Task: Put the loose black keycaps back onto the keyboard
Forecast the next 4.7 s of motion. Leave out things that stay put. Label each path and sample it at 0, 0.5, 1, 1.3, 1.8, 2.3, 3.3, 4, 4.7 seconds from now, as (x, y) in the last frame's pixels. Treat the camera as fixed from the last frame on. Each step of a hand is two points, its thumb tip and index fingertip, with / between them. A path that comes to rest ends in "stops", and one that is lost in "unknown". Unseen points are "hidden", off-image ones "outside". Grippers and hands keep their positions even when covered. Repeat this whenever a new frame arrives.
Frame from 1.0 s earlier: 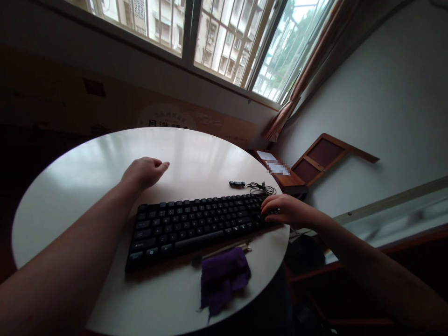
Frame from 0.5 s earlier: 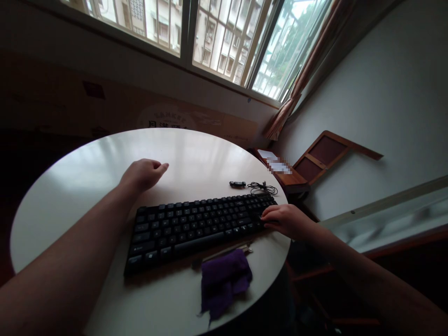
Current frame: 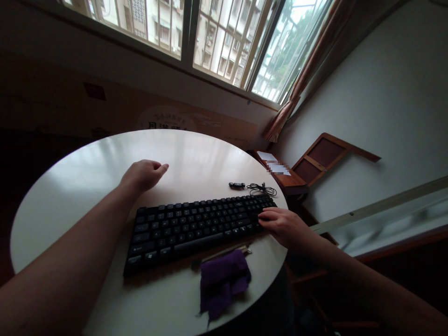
small black keycap: (242, 186) (242, 186) (231, 185) (241, 185) (280, 213) (267, 221) (266, 221) hidden hidden
long black keycap: (233, 186) (233, 186) (233, 186) (233, 186) (233, 186) (233, 186) (233, 186) (238, 186) (262, 199)
right hand: (267, 228)/(259, 226) (252, 199)/(243, 194) (234, 188)/(231, 186) (243, 189)/(239, 187) (284, 218)/(278, 215) (270, 225)/(264, 222) (270, 224)/(265, 223) (243, 185)/(240, 182) (265, 204)/(260, 203)

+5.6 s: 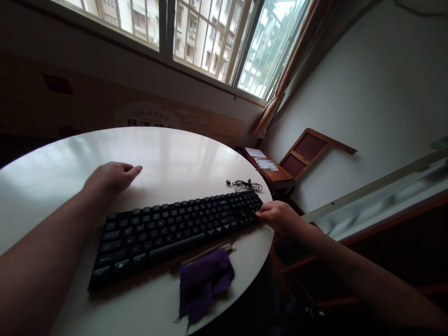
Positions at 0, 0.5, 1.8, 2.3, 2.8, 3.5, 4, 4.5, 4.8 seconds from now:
small black keycap: (228, 183) (228, 183) (262, 204) (264, 211) hidden hidden hidden hidden hidden
purple cloth: (205, 281) (205, 281) (205, 281) (205, 281) (205, 281) (198, 285) (211, 228) (115, 231) (109, 233)
left hand: (141, 169)/(134, 175) (140, 169)/(134, 176) (140, 170)/(135, 176) (139, 168)/(134, 175) (139, 170)/(135, 180) (135, 168)/(124, 182) (128, 166)/(119, 179) unknown
right hand: (259, 217)/(260, 221) (267, 217)/(259, 219) (264, 208)/(259, 206) (267, 215)/(261, 214) (279, 225)/(262, 215) (212, 284)/(204, 281) (228, 225)/(222, 220) (130, 219)/(114, 214) (122, 234)/(104, 221)

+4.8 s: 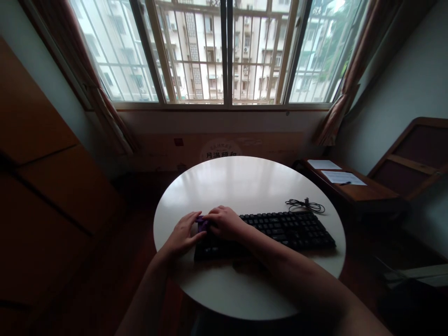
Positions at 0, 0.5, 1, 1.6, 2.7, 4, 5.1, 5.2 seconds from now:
purple cloth: (203, 226) (199, 237) (201, 233) (204, 229) (204, 257) (211, 225) (285, 221) (287, 221)
left hand: (205, 232)/(202, 213) (203, 253)/(200, 213) (205, 256)/(202, 215) (205, 256)/(201, 213) (207, 254)/(202, 214) (212, 249)/(206, 212) (216, 239)/(207, 212) (216, 240)/(207, 212)
right hand: (209, 227)/(201, 218) (204, 243)/(198, 241) unknown

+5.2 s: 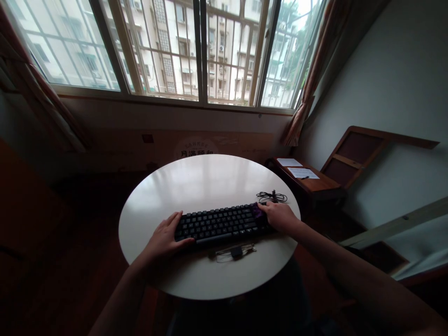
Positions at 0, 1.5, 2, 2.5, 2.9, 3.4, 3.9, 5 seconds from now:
purple cloth: (258, 214) (179, 232) (207, 225) (244, 215) (229, 210) (188, 239) (226, 231) (236, 223)
left hand: (191, 238)/(181, 212) (187, 247)/(182, 210) stops
right hand: (270, 212)/(258, 204) (181, 231)/(179, 227) (207, 225)/(207, 227) (248, 215)/(244, 218) (231, 212)/(230, 214) (191, 247)/(189, 242) (232, 234)/(221, 230) (238, 222)/(232, 221)

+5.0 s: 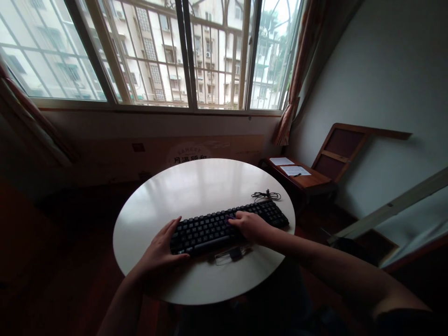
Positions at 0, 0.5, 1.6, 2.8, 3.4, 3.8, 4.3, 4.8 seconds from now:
purple cloth: (233, 225) (261, 220) (260, 222) (262, 202) (276, 219) (270, 197) (278, 218) (270, 199)
right hand: (234, 224)/(229, 223) (266, 220)/(259, 217) (265, 225)/(258, 220) (264, 203)/(260, 203) (279, 226)/(270, 221) (273, 200)/(268, 199) (280, 223)/(275, 223) (272, 202)/(268, 203)

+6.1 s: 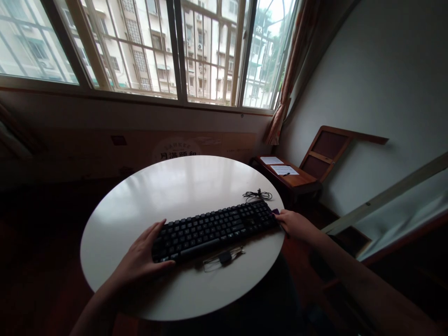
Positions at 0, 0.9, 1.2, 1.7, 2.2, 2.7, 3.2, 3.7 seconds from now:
purple cloth: (276, 214) (155, 229) (152, 241) (153, 258) (173, 256) (204, 248) (237, 237) (186, 238)
left hand: (169, 258)/(163, 221) (159, 265)/(142, 225) (159, 268)/(146, 225) (155, 267)/(149, 227) (163, 265)/(160, 222) stops
right hand: (277, 221)/(272, 222) (161, 230)/(156, 229) (159, 250)/(155, 249) (161, 268)/(152, 269) (180, 262)/(172, 264) (212, 249)/(205, 252) (244, 237)/(239, 241) (196, 240)/(190, 243)

